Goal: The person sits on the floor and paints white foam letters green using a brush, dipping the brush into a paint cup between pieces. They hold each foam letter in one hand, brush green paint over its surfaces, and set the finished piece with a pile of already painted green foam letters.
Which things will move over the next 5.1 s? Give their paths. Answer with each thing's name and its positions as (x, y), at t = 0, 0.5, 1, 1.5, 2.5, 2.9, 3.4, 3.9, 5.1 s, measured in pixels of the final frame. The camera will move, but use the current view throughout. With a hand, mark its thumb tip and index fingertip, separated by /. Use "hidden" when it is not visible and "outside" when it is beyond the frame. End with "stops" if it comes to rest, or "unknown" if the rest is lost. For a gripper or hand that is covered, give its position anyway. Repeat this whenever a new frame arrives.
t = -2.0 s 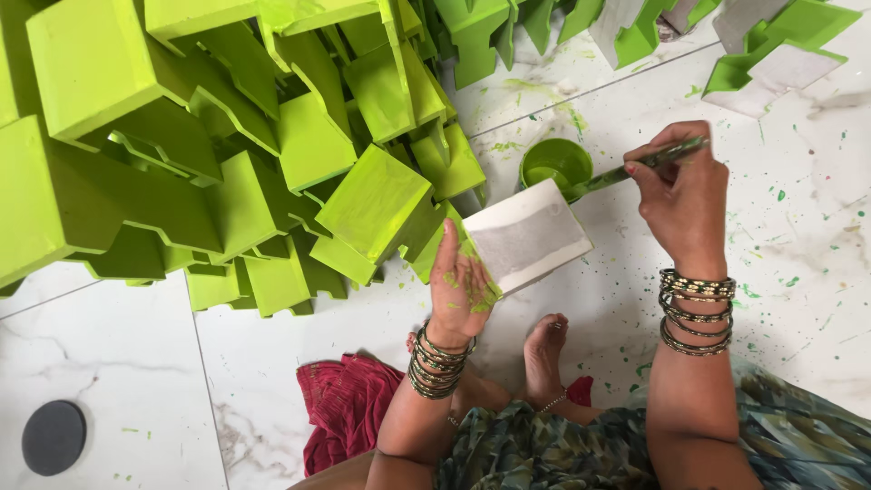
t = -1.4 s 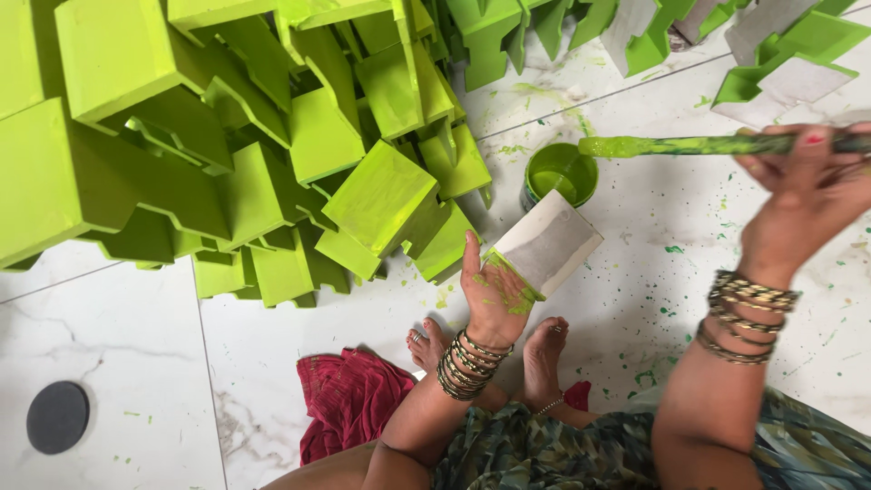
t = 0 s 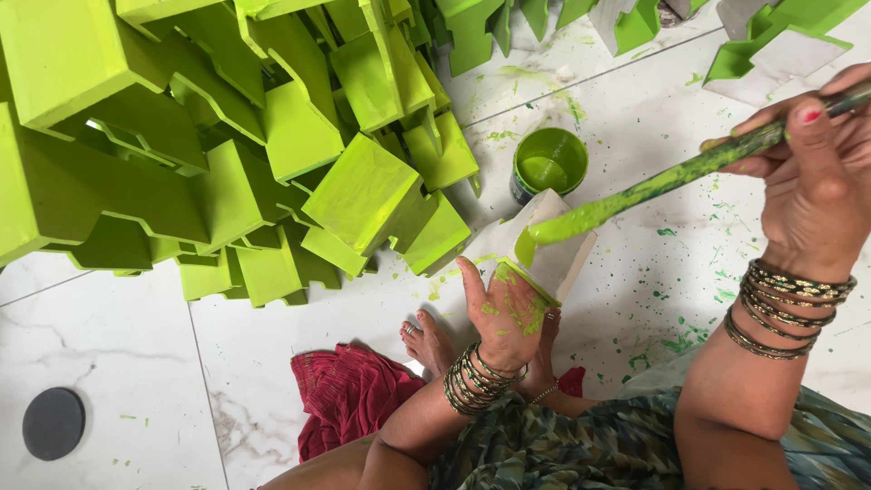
long paint-stained brush: (694, 167) (694, 175) (691, 171) (691, 174) (709, 143) (696, 175) (708, 167) (693, 175) (711, 164)
right hand: (799, 106)/(802, 117) (795, 108)/(799, 121) (787, 112)/(791, 124) (780, 117)/(791, 124) (821, 100)/(818, 88) (800, 123)/(795, 123) (842, 111)/(803, 129) (773, 116)/(787, 118) (831, 124)/(797, 138)

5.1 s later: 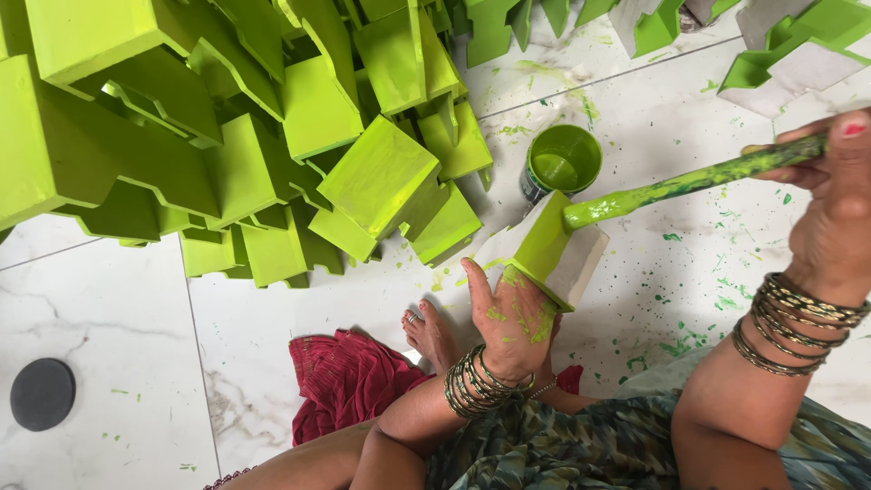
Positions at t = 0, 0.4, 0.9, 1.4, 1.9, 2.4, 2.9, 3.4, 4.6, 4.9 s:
white foam letter partly painted green: (550, 250) (545, 250) (544, 247) (544, 247) (546, 247) (545, 244) (540, 242) (536, 239) (533, 234) (531, 233)
long paint-stained brush: (724, 171) (714, 189) (723, 182) (711, 183) (720, 208) (748, 159) (718, 210) (740, 165) (757, 179) (752, 188)
left hand: (463, 264)/(546, 242) (460, 263)/(541, 239) (457, 262)/(536, 237) (457, 261)/(537, 240) (455, 260)/(536, 241) (449, 260)/(531, 237) (444, 258)/(530, 238) (434, 256)/(524, 235) (429, 258)/(519, 238) (426, 251)/(520, 227)
right hand: (848, 138)/(812, 151) (815, 143)/(807, 144) (857, 134)/(815, 151) (796, 139)/(807, 140) (824, 155)/(814, 159) (870, 131)/(820, 132) (815, 151)/(824, 152) (870, 123)/(817, 138) outside/(841, 157) outside/(831, 172)

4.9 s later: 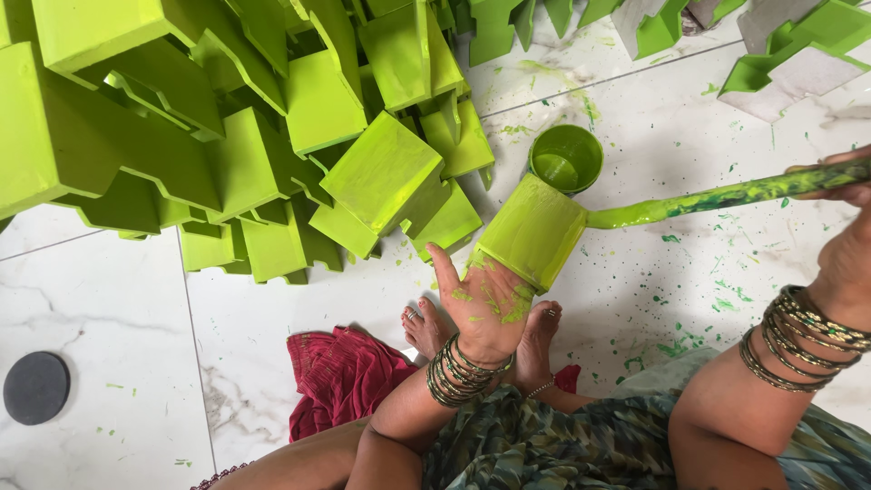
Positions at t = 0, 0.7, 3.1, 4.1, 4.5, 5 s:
white foam letter partly painted green: (531, 233) (535, 233) (567, 259) (563, 260) stops
long paint-stained brush: (751, 191) (738, 220) hidden (727, 194) (735, 210) (724, 206)
left hand: (426, 248)/(520, 227) (428, 244)/(525, 224) (427, 238)/(503, 236) (426, 245)/(487, 257) (421, 245)/(496, 236) (417, 241)/(496, 237)
right hand: outside/(829, 176) outside/(822, 195) unknown

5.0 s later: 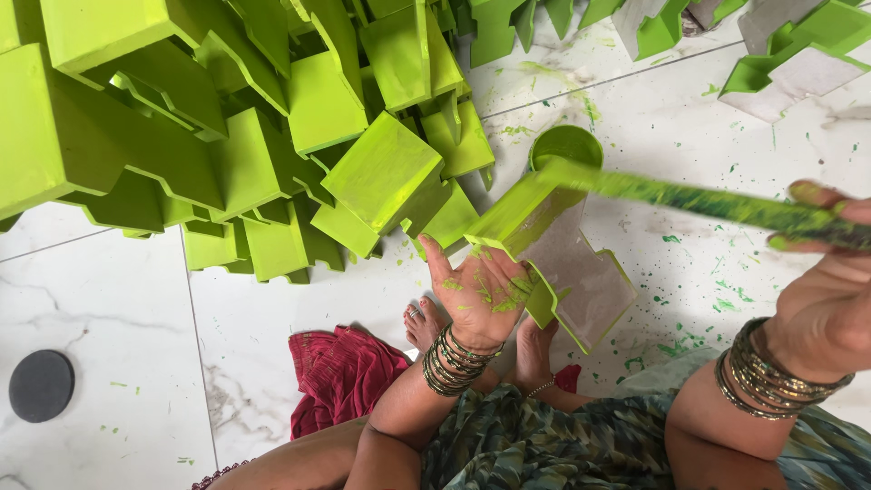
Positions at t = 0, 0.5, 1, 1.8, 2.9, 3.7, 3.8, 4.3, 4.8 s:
white foam letter partly painted green: (559, 257) (561, 254) (559, 254) (553, 250) (536, 252) (546, 251) (547, 251) (543, 248) (536, 244)
long paint-stained brush: (724, 206) (716, 250) (694, 277) (700, 293) (596, 155) (716, 195) (707, 224) (715, 263) (716, 283)
left hand: (418, 240)/(496, 236) (419, 242)/(500, 235) (420, 241)/(498, 235) (416, 238)/(499, 220) (425, 231)/(491, 226) (407, 232)/(489, 220) (407, 230)/(490, 220) (406, 232)/(482, 228) (401, 230)/(485, 218)
right hand: outside/(824, 232) outside/(811, 277) (861, 343)/(792, 300) (842, 355)/(787, 324) (594, 145)/(600, 131) outside/(824, 221) outside/(823, 247) outside/(813, 292) (839, 331)/(786, 302)

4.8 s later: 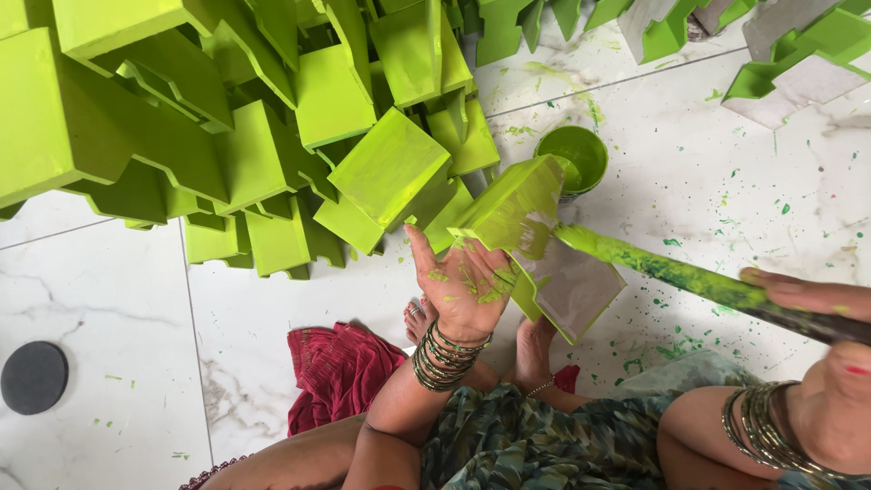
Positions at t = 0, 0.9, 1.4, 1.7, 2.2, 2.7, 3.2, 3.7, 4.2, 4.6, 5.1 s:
white foam letter partly painted green: (539, 245) (535, 244) (537, 244) (530, 247) (522, 245) (521, 245) (524, 238) (517, 237) stops
long paint-stained brush: (719, 287) (692, 314) (697, 328) (750, 220) (580, 162) (618, 166) (735, 140) (695, 243) (702, 261) (690, 289) (687, 292)
left hand: (404, 228)/(488, 217) (411, 231)/(483, 223) (410, 232)/(484, 219) (416, 227)/(469, 248) (411, 231)/(455, 267) (411, 231)/(463, 253) (400, 233)/(454, 226) (387, 234)/(448, 216) (387, 232)/(449, 220) (389, 234)/(450, 214) (390, 233)/(452, 213)
right hand: (841, 336)/(788, 307) (836, 386)/(792, 350) (777, 364)/(764, 332) (841, 272)/(832, 256) (577, 152)/(568, 135) (628, 161)/(636, 147) (764, 131)/(776, 130) (855, 299)/(817, 272) (841, 339)/(837, 310) (869, 363)/(797, 326) (854, 368)/(813, 335)

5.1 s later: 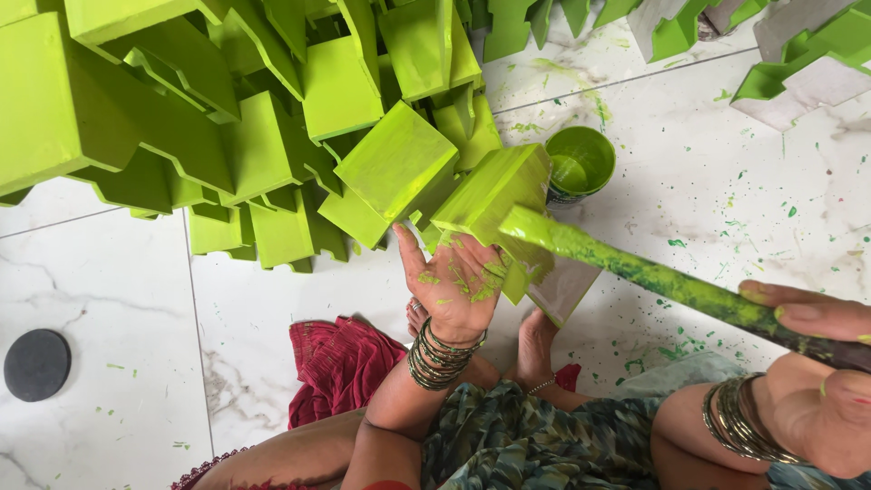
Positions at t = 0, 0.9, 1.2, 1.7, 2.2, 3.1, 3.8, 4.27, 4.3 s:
long paint-stained brush: (691, 293) (713, 261) (712, 257) (707, 276) (706, 303) (713, 307) (694, 307) (690, 324) (690, 328)
left hand: (394, 228)/(457, 209) (382, 231)/(444, 232) (382, 232)/(441, 216) (381, 233)/(439, 208) (379, 236)/(433, 224) (373, 229)/(432, 249) (376, 230)/(434, 251) (373, 232)/(434, 244) (374, 233)/(434, 243)
right hand: (859, 373)/(818, 338) (834, 315)/(838, 298) (825, 309)/(828, 296) (815, 332)/(821, 309) (829, 363)/(807, 325) (784, 344)/(765, 320) (845, 375)/(823, 340) (826, 388)/(813, 360) (815, 391)/(813, 368)

